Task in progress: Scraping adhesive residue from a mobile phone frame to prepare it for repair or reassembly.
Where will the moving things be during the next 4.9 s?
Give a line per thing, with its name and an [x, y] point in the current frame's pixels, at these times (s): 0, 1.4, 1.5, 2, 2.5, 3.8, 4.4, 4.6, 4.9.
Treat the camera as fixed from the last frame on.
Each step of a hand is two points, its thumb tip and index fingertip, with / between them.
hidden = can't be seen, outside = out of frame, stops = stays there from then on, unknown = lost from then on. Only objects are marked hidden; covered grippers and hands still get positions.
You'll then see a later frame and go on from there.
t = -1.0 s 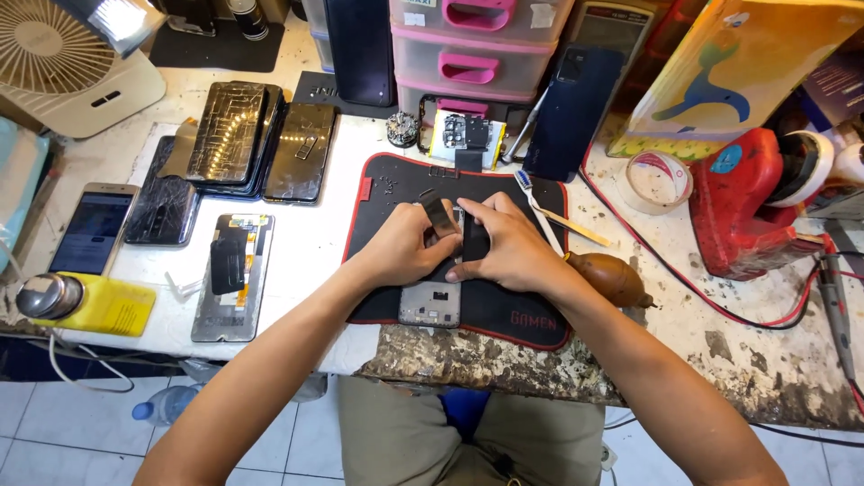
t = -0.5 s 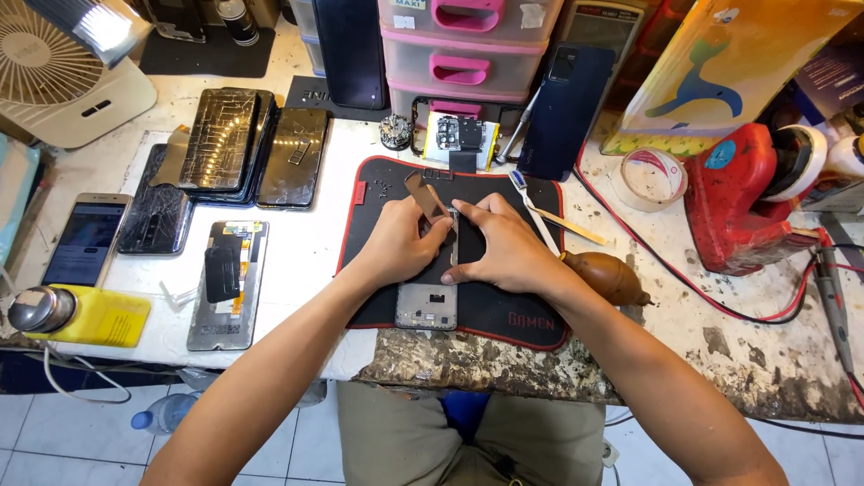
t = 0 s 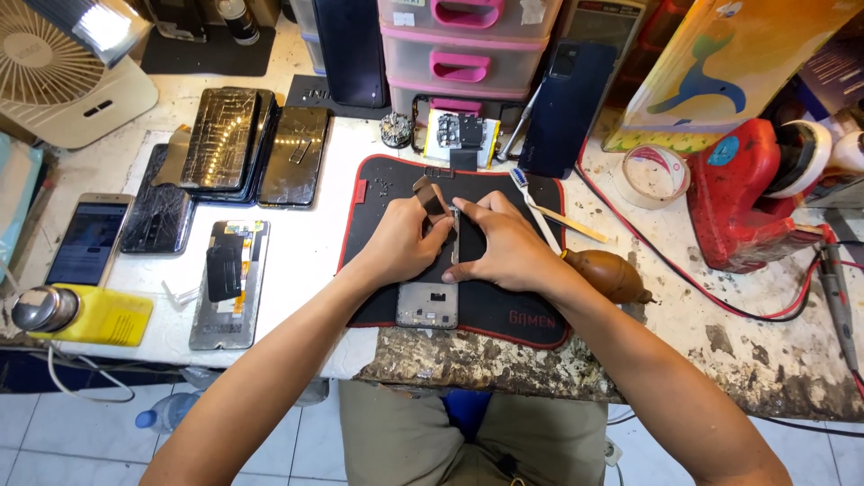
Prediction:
flat metal scraper blade: [431, 200] [435, 203] [439, 202] [423, 199] [427, 192] [434, 210] [405, 189] [382, 173] [323, 154]
left hand: [447, 208]/[440, 225] [451, 220]/[443, 234] [453, 224]/[442, 235] [443, 209]/[439, 219] [449, 206]/[447, 212] [452, 235]/[445, 246] [439, 210]/[439, 219] [416, 186]/[418, 193] [346, 159]/[347, 162]
right hand: [445, 282]/[458, 205] [443, 283]/[458, 204] [444, 281]/[457, 204] [445, 282]/[459, 203] [444, 282]/[457, 203] [445, 283]/[458, 205] [445, 273]/[462, 201] [477, 205]/[477, 186] [485, 222]/[480, 216]

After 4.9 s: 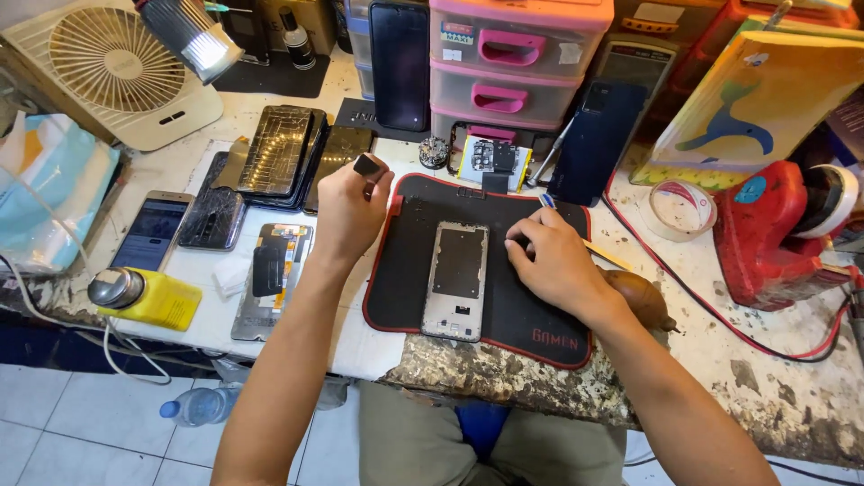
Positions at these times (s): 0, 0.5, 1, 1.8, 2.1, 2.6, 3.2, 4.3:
flat metal scraper blade: [369, 170] [356, 157] [390, 175] stops
brown rubber air blower bulb: [639, 298] [639, 298] [574, 261] [468, 200] [470, 206] [467, 250] [456, 200] [510, 241]
left hand: [389, 176]/[389, 179] [382, 164]/[377, 173] [388, 195]/[372, 194] [445, 240]/[441, 226] [408, 217]/[419, 214] [401, 207]/[410, 200] [399, 209]/[408, 204] [424, 223]/[429, 220]
right hand: [513, 243]/[508, 237] [521, 238]/[516, 235] [579, 283]/[605, 262] [437, 173]/[440, 197] [448, 172]/[456, 199] [452, 200]/[464, 232] [460, 145]/[462, 180] [509, 192]/[514, 226]

